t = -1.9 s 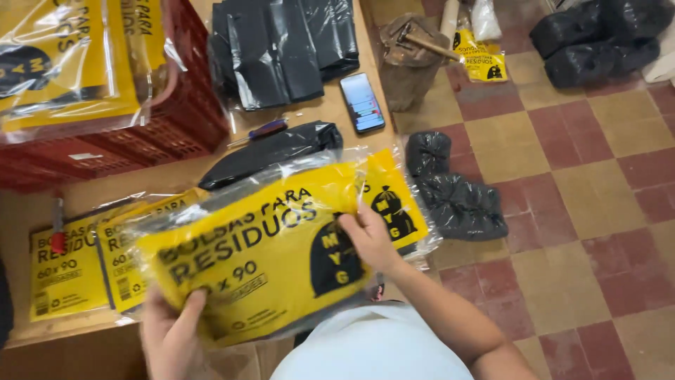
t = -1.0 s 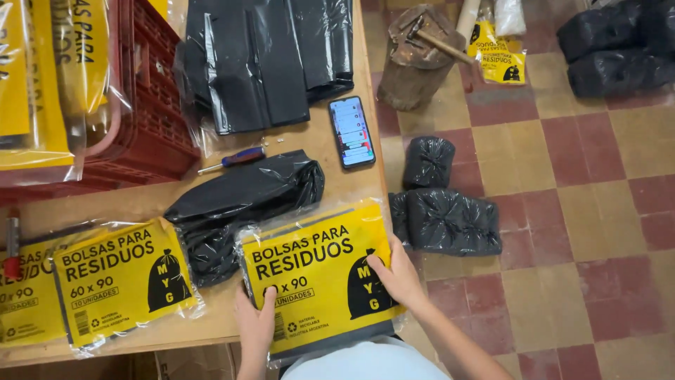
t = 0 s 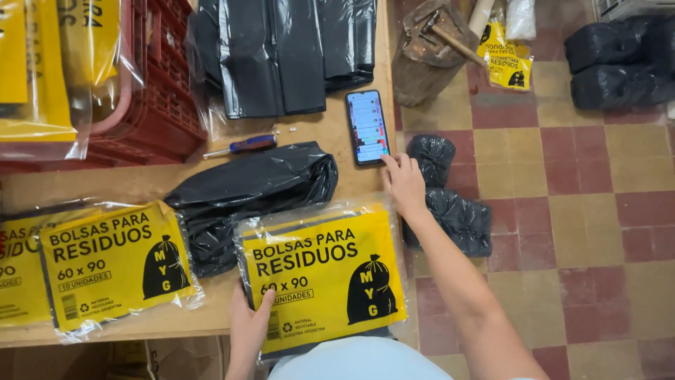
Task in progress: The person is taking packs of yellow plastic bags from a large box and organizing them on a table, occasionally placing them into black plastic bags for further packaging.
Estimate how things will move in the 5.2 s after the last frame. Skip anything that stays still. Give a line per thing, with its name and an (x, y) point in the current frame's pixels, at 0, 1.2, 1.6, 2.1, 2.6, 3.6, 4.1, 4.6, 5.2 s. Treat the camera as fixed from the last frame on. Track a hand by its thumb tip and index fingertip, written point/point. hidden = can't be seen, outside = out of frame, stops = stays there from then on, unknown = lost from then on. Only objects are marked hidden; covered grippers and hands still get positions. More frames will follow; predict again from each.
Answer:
stack of yellow bag packs: (321, 279) (308, 279) (307, 281) (313, 275) (332, 274) (326, 281) (324, 279) (322, 278) (323, 274)
left hand: (273, 289)/(258, 275) (265, 299)/(252, 285) (252, 292)/(232, 284) (270, 288)/(267, 282) (268, 283)/(257, 283) (273, 285)/(261, 286) (276, 289)/(263, 287) (277, 286)/(262, 284) (278, 288)/(260, 273)
right hand: (386, 169)/(384, 156) (370, 257)/(365, 252) (365, 264)/(362, 259) (372, 260)/(370, 253) (389, 261)/(396, 257) (364, 289)/(377, 277) (365, 284)/(380, 271) (362, 285)/(375, 269) (366, 280)/(378, 266)

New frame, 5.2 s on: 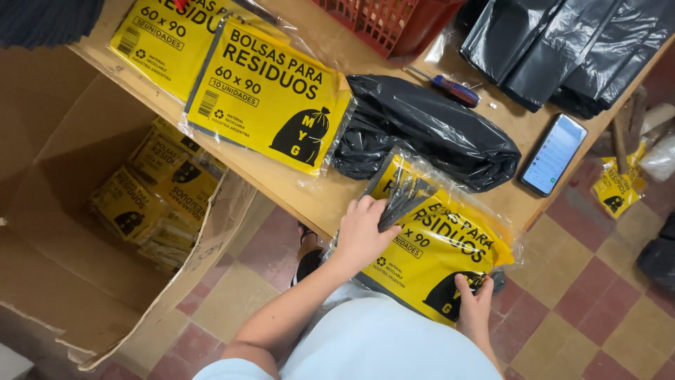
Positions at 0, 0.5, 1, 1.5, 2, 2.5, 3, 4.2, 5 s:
stack of yellow bag packs: (435, 243) (432, 247) (430, 247) (433, 250) (432, 248) (431, 248) (433, 244) (418, 250) (404, 253)
black plastic bag: (427, 130) (427, 130) (427, 130) (427, 130) (427, 130) (427, 130) (427, 130) (437, 115) (443, 131)
left hand: (400, 227)/(387, 202) (401, 229)/(382, 195) (399, 229)/(383, 194) (403, 240)/(392, 207) (402, 236)/(382, 199) (401, 231)/(386, 204) (395, 228)/(375, 193) (386, 122)/(385, 122) (388, 232)/(368, 208)
right hand: (461, 274)/(472, 271) (462, 274)/(473, 269) (462, 274)/(474, 269) (462, 274)/(472, 267) (461, 274)/(470, 268) (461, 274)/(470, 267) (467, 268)/(482, 266) (450, 166)/(447, 147) (457, 277)/(452, 268)

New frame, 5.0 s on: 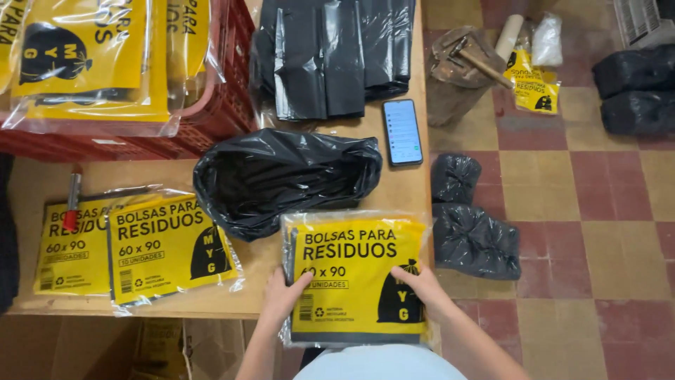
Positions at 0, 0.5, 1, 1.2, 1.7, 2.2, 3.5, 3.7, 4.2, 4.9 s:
stack of yellow bag packs: (356, 279) (335, 295) (298, 176) (304, 180) (325, 189) (334, 241) (334, 221) (318, 216) (283, 234) (236, 242)
black plastic bag: (287, 179) (287, 179) (287, 179) (287, 179) (293, 278) (276, 278) (253, 248) (255, 237) (246, 266) (253, 258)
left hand: (312, 276)/(294, 267) (297, 314)/(282, 313) (261, 186)/(236, 190) (278, 204)/(249, 207) (296, 311)/(298, 309) (240, 227)/(245, 230) (315, 303)/(297, 307) (339, 311)/(325, 312) (321, 324)/(319, 321) (287, 302)/(291, 294)
right hand: (391, 271)/(393, 264) (373, 295)/(360, 269) (324, 183)/(331, 159) (329, 178)/(335, 161) (350, 189)/(357, 176) (360, 249)/(365, 229) (328, 226)/(339, 216) (324, 231)/(328, 218) (308, 277)/(297, 225) (242, 169)/(237, 149)

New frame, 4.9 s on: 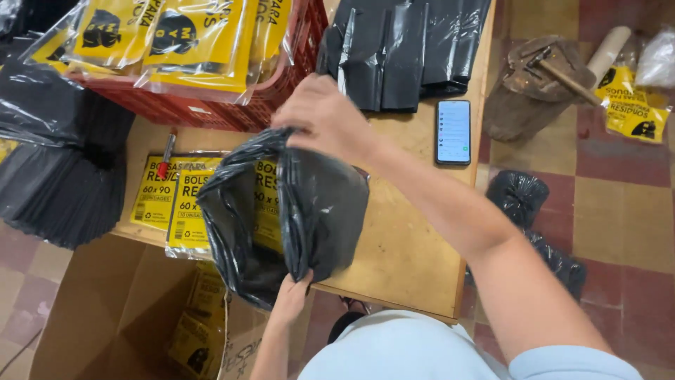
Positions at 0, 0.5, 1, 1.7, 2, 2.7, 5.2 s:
stack of yellow bag packs: (269, 209) (269, 209) (269, 209) (318, 198) (324, 163) hidden hidden
black plastic bag: (287, 216) (292, 225) (292, 229) (308, 204) (328, 173) (404, 147) (404, 147)
left hand: (311, 267)/(316, 264) (320, 266)/(314, 266) (329, 262)/(321, 268) (226, 211)/(227, 211) (230, 172)/(231, 176) (148, 300)/(153, 299) (178, 364)/(188, 354)
right hand: (289, 135)/(288, 117) (351, 172)/(352, 167) (355, 118)/(358, 122) (397, 199)/(406, 202) (411, 175)/(423, 166) (383, 258)/(367, 246) unknown

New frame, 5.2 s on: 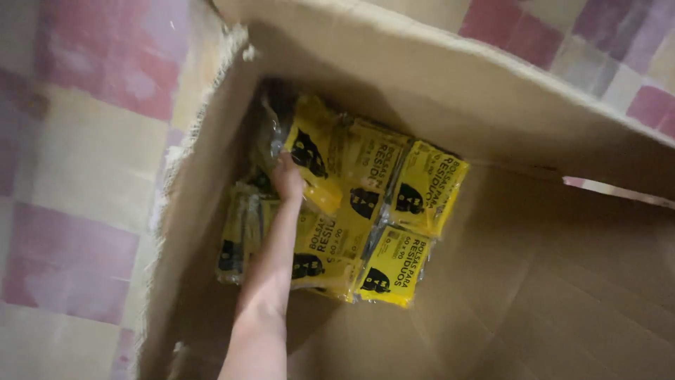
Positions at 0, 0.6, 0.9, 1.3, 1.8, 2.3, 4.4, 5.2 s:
stack of yellow bag packs: (301, 148) outside outside outside outside outside stops
stack of yellow bag packs: (253, 237) (253, 237) (253, 237) (253, 237) (253, 237) (253, 237) (272, 237) outside
left hand: (287, 154)/(298, 160) outside unknown

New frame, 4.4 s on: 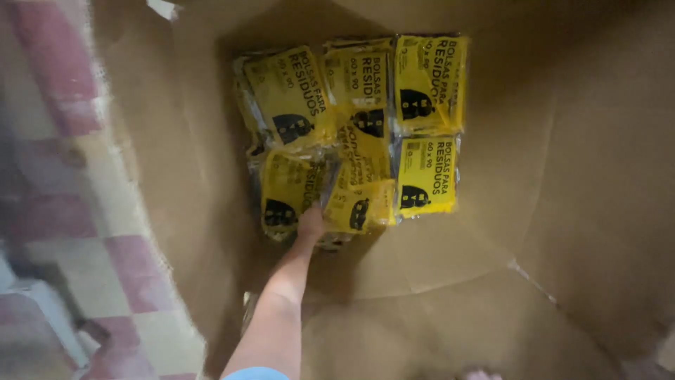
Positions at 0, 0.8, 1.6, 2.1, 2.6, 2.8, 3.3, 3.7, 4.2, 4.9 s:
stack of yellow bag packs: (295, 195) outside outside outside outside stops
left hand: (326, 217)/(319, 206) outside outside outside outside outside outside outside outside outside
right hand: (456, 369)/(471, 379) outside outside outside outside outside outside outside outside outside

